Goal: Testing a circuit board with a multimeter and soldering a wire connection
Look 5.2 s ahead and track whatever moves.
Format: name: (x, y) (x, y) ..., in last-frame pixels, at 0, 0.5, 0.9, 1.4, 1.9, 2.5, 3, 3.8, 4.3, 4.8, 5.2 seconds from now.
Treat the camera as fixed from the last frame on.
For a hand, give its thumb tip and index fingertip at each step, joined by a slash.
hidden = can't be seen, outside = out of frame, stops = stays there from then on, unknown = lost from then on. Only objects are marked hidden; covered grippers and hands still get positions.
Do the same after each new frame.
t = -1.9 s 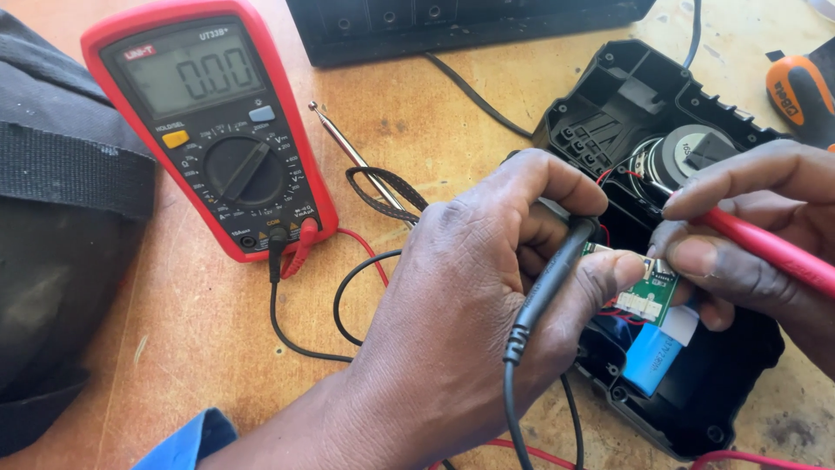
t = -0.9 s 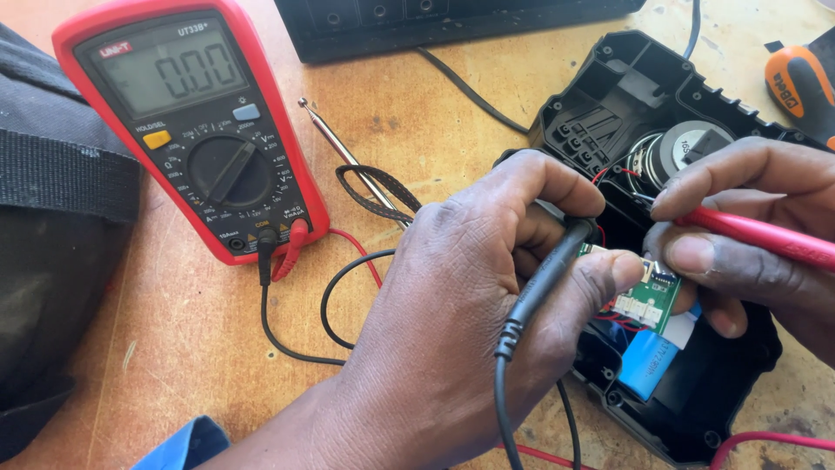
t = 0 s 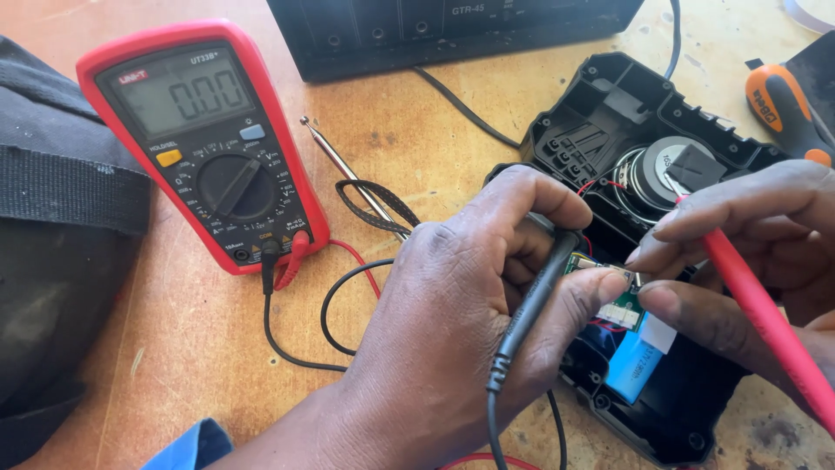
red multimeter probe: (759, 307) (764, 305) (764, 297) (768, 284) (767, 282) (770, 282) (766, 285) (743, 317) (743, 324) (746, 335) (744, 331)
right hand: (652, 308)/(672, 226) (657, 307)/(676, 224) (666, 293)/(671, 221) (665, 274)/(663, 223) (667, 266)/(665, 222) (669, 269)/(666, 226) (667, 276)/(661, 229) (655, 293)/(660, 240) (650, 299)/(667, 247) (642, 319)/(649, 267) (641, 317)/(669, 254)

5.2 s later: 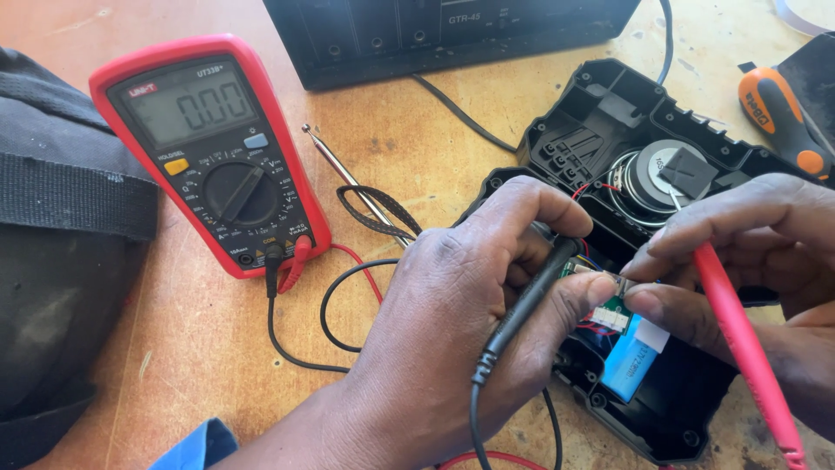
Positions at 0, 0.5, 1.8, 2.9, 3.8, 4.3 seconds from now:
red multimeter probe: (736, 329) (741, 330) (759, 308) (744, 315) (770, 299) (757, 316)
right hand: (636, 316)/(662, 254) (634, 316)/(662, 259) (656, 299)/(656, 242) (648, 298)/(652, 243) (663, 298)/(662, 237) (657, 302)/(660, 244)

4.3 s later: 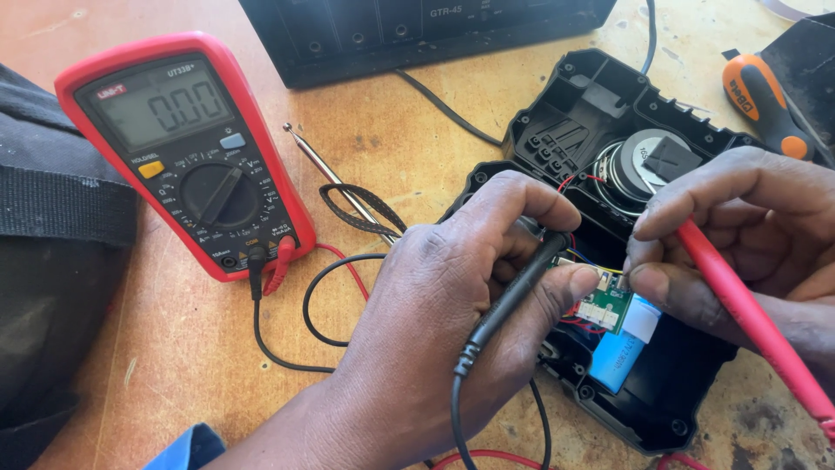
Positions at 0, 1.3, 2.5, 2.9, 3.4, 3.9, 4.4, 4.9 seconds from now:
black multimeter probe: (514, 290) (512, 287) (517, 315) (532, 306) (546, 314) (556, 334) (501, 268) (493, 256)
red multimeter probe: (741, 303) (744, 309) (721, 309) (722, 306) (757, 340) (765, 351) (738, 341) (734, 325)
small green circuit board: (599, 298) (598, 293) (597, 287) (587, 276) (590, 291) (588, 305) (567, 295) (567, 291)
left hand: (595, 283)/(574, 230) (590, 275)/(571, 230) (599, 292)/(583, 245) (624, 309)/(587, 226) (625, 314)/(619, 230) (600, 305)/(625, 234) (586, 298)/(577, 213) (573, 289)/(565, 210)
right hand: (643, 292)/(645, 234) (637, 306)/(653, 237) (626, 297)/(632, 252) (620, 291)/(643, 252) (635, 314)/(676, 274) (642, 331)/(682, 285) (620, 319)/(652, 276) (614, 305)/(634, 259)

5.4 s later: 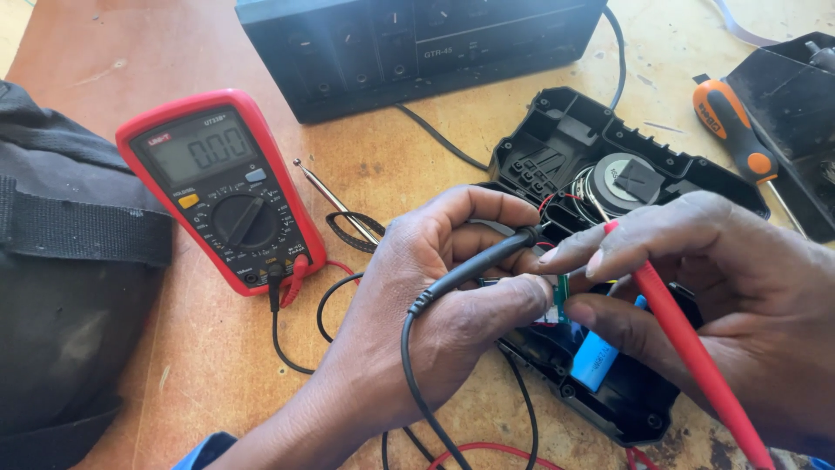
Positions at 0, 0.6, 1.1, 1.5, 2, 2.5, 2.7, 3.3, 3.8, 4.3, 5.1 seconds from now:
black multimeter probe: (478, 265) (481, 262) (486, 266) (483, 266) (487, 265) (488, 266) (491, 266) (496, 273) (489, 266) (488, 267) (494, 275)
red multimeter probe: (681, 332) (696, 324) (700, 308) (701, 260) (709, 274) (707, 304) (709, 305) (703, 315) (710, 300) (715, 311) (713, 320)
small green circuit board: (543, 298) (547, 301) (549, 296) (546, 295) (550, 295) (554, 294) (555, 293) (528, 287) (547, 295) (550, 296) (546, 309)
right hand: (585, 318)/(602, 271) (577, 295)/(610, 272) (576, 281)/(609, 255) (597, 269)/(622, 224) (599, 269)/(638, 225) (585, 291)/(628, 269) (585, 292)/(626, 277) (580, 302)/(621, 284) (594, 310)/(629, 263) (586, 306)/(619, 264) (569, 310)/(621, 279)

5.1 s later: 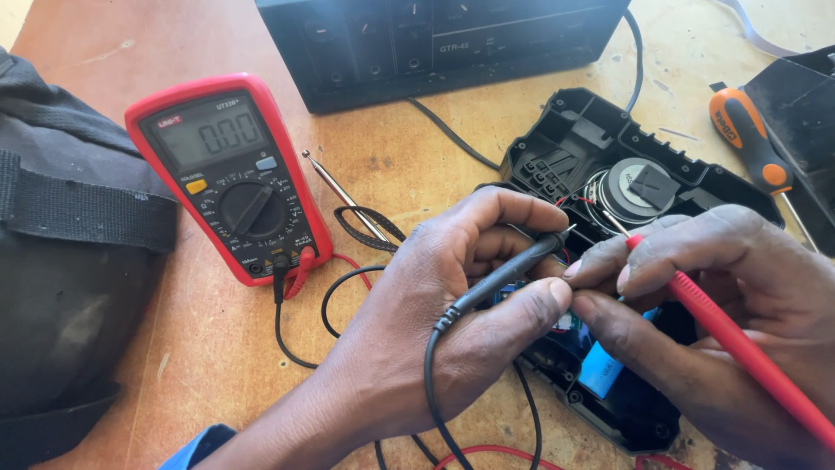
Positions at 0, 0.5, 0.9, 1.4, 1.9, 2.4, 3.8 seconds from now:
black multimeter probe: (504, 274) (500, 275) (499, 280) (500, 291) (511, 293) (531, 318) (501, 290)
red multimeter probe: (725, 329) (723, 308) (724, 308) (725, 304) (733, 319) (730, 321) (726, 329)
small green circuit board: (555, 311) (560, 304) (561, 305) (561, 305) (566, 306) (573, 308) (555, 307)
left hand: (555, 295)/(566, 230) (554, 283)/(562, 227) (557, 285)/(562, 230) (557, 287)/(558, 213) (567, 284)/(565, 207) (568, 291)/(574, 223) (549, 287)/(554, 228)
right hand: (577, 313)/(633, 284) (597, 312)/(642, 268) (593, 317)/(645, 267) (592, 327)/(638, 263) (589, 320)/(631, 267) (587, 323)/(623, 270) (603, 284)/(611, 252)

